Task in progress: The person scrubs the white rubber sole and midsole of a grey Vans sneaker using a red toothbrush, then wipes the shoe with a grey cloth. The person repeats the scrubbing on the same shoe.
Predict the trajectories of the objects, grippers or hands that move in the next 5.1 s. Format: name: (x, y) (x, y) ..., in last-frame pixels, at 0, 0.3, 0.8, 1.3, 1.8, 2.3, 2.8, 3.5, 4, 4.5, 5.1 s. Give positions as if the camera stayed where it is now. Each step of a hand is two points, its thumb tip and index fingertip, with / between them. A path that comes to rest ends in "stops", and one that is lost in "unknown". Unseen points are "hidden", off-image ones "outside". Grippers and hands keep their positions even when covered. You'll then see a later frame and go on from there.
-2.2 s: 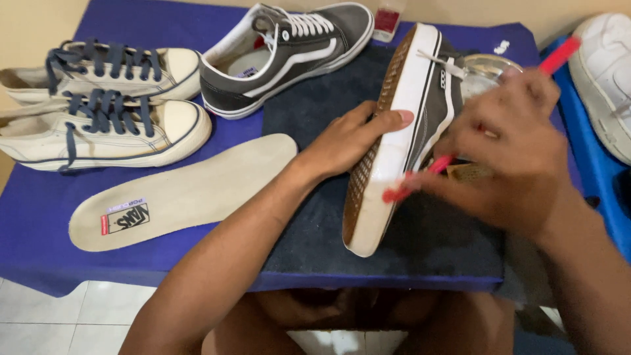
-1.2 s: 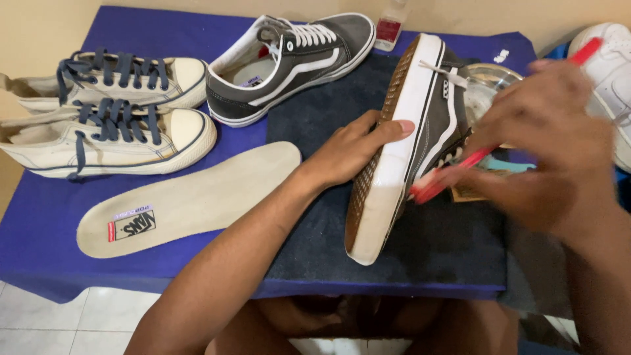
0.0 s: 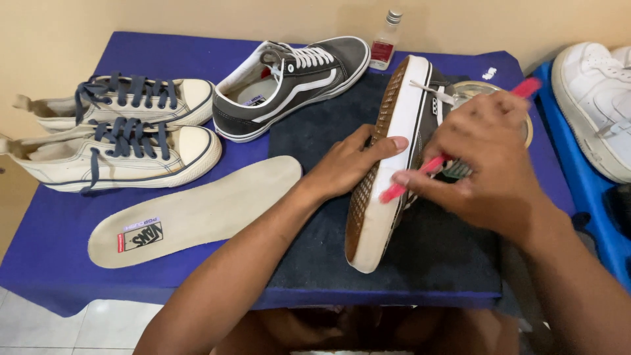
red toothbrush: (449, 153) (463, 154) (429, 192) (469, 174) (472, 190) (474, 193) (449, 195) (474, 146) (467, 147) (437, 199) (441, 188)
right hand: (397, 185)/(431, 167) (387, 194)/(439, 177) (344, 249)/(396, 236) (372, 219)/(426, 197) (375, 230)/(411, 216) (376, 237)/(428, 221) (384, 249)/(420, 228) (405, 166)/(452, 156) (398, 172)/(442, 162) (391, 235)/(424, 222) (394, 211)/(425, 204)

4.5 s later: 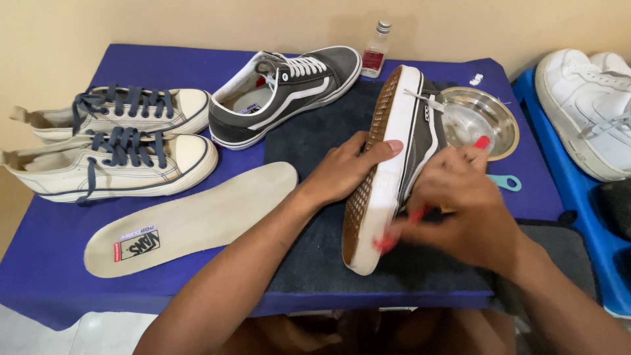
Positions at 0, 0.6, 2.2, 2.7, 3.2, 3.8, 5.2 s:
red toothbrush: (429, 200) (432, 190) (481, 243) (457, 257) (468, 233) (453, 193) (433, 185)
right hand: (386, 237)/(417, 223) (388, 213)/(417, 206) (467, 252)/(484, 265) (421, 271)/(424, 272) (377, 245)/(413, 253) (397, 214)/(433, 211) (388, 232)/(417, 208)

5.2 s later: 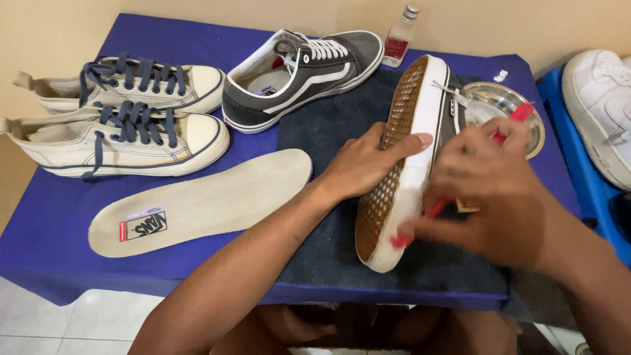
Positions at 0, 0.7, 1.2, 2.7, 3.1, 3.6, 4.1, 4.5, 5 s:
grey Vans sneaker: (411, 161) (411, 161) (414, 159) (413, 159) (413, 160) (411, 161) (413, 159) (416, 157) (409, 131)
red toothbrush: (458, 182) (495, 124) (489, 178) (498, 163) (469, 181) (480, 172) (432, 235) (464, 233) (529, 221)
left hand: (424, 133)/(399, 136) (420, 132)/(397, 141) (421, 133)/(400, 137) (420, 135)/(397, 139) (424, 136)/(399, 139) (417, 134)/(400, 135) (410, 130)/(403, 144) (413, 132)/(405, 143) (376, 99)/(389, 121)
right hand: (407, 228)/(439, 205) (413, 174)/(452, 163) (419, 226)/(450, 209) (404, 211)/(451, 195) (404, 216)/(451, 205) (406, 202)/(440, 193) (380, 267)/(414, 256) (402, 263)/(432, 252) (567, 240)/(495, 216)

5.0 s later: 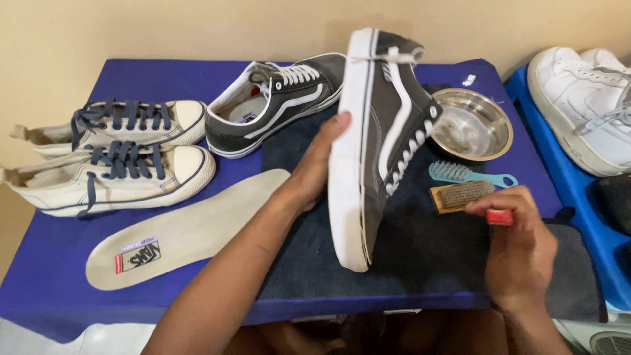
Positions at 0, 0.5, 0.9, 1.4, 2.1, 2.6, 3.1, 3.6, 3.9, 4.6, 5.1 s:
grey Vans sneaker: (380, 143) (396, 174) (394, 178) (396, 182) (399, 182) (396, 181) (395, 182) (397, 178) (386, 163) (371, 151) (379, 154)
red toothbrush: (499, 216) (476, 250) (463, 249) (461, 226) (478, 231) (487, 235) (501, 234) (488, 260) (493, 249) (439, 249) (435, 273)
left hand: (345, 117)/(362, 135) (356, 121)/(401, 160) (354, 121)/(402, 155) (370, 135)/(405, 178) (384, 138)/(403, 181) (378, 135)/(402, 176) (377, 138)/(402, 183) (365, 129)/(404, 161) (343, 117)/(394, 143) (319, 120)/(395, 132) (337, 124)/(384, 128)
right hand: (530, 231)/(471, 215) (480, 258)/(480, 238) (430, 270)/(453, 245) (401, 248)/(445, 234) (384, 263)/(418, 263) (388, 272)/(428, 275) (411, 280)/(444, 264) (412, 278)/(452, 273) (410, 261)/(452, 255) (420, 249)/(434, 244) (431, 272)/(438, 268)

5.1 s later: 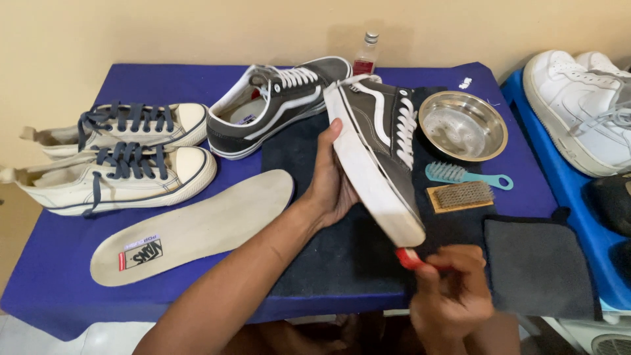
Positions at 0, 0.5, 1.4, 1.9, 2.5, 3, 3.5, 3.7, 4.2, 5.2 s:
grey Vans sneaker: (377, 153) (367, 139) (383, 151) (387, 153) (389, 136) (379, 148) (379, 117) (382, 140) (385, 157) (367, 167)
red toothbrush: (429, 265) (425, 189) (389, 256) stops
grey cloth: (540, 266) (540, 266) (557, 293) (534, 151) (349, 226) (404, 318) (354, 214) (361, 260) (459, 225) (456, 336)
left hand: (335, 124)/(381, 128) (338, 129)/(350, 116) (362, 159)/(355, 124) (369, 158)/(359, 124) (357, 150)/(362, 135) (336, 132)/(354, 124) (359, 151)/(364, 133) (344, 143)/(351, 122) (345, 138)/(366, 136) (326, 127)/(364, 148)
right hand: (426, 267)/(434, 264) (418, 206)/(426, 183) (558, 286)/(561, 280) (447, 238)/(428, 215) (375, 292)/(365, 275) (470, 331)/(447, 303) (368, 227)/(373, 232) (375, 262)/(361, 242) (448, 228)/(440, 203) (481, 310)/(466, 248)

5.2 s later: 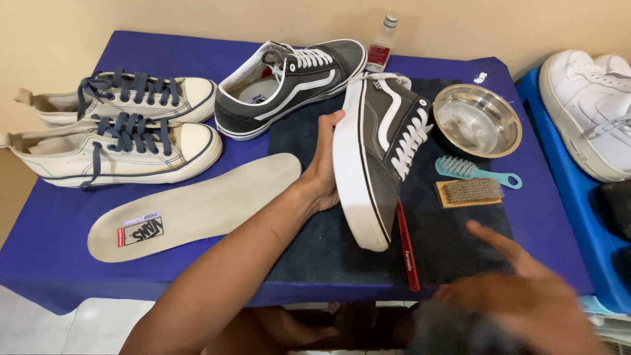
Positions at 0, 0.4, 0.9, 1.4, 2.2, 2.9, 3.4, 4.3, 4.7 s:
grey Vans sneaker: (378, 156) (369, 150) (382, 140) (399, 150) (379, 139) stops
red toothbrush: (406, 242) (406, 242) (406, 242) (406, 242) (407, 211) (436, 223) (431, 225) (446, 208) (500, 164)
grey cloth: (463, 330) (536, 265) (533, 259) stops
left hand: (339, 111)/(376, 135) (337, 115)/(387, 128) (339, 126)/(344, 138) (376, 117)/(393, 131) (374, 131)/(373, 120) (374, 125)/(310, 94) (396, 147)/(314, 90) (398, 149)/(318, 88) (396, 145)/(319, 84)
right hand: (488, 306)/(474, 244) (517, 243)/(539, 215) (425, 228)/(428, 192) (406, 234)/(454, 173) (416, 228)/(427, 187) (419, 229)/(436, 224) (402, 229)/(428, 224) (409, 223)/(435, 213) (505, 179)/(507, 172)

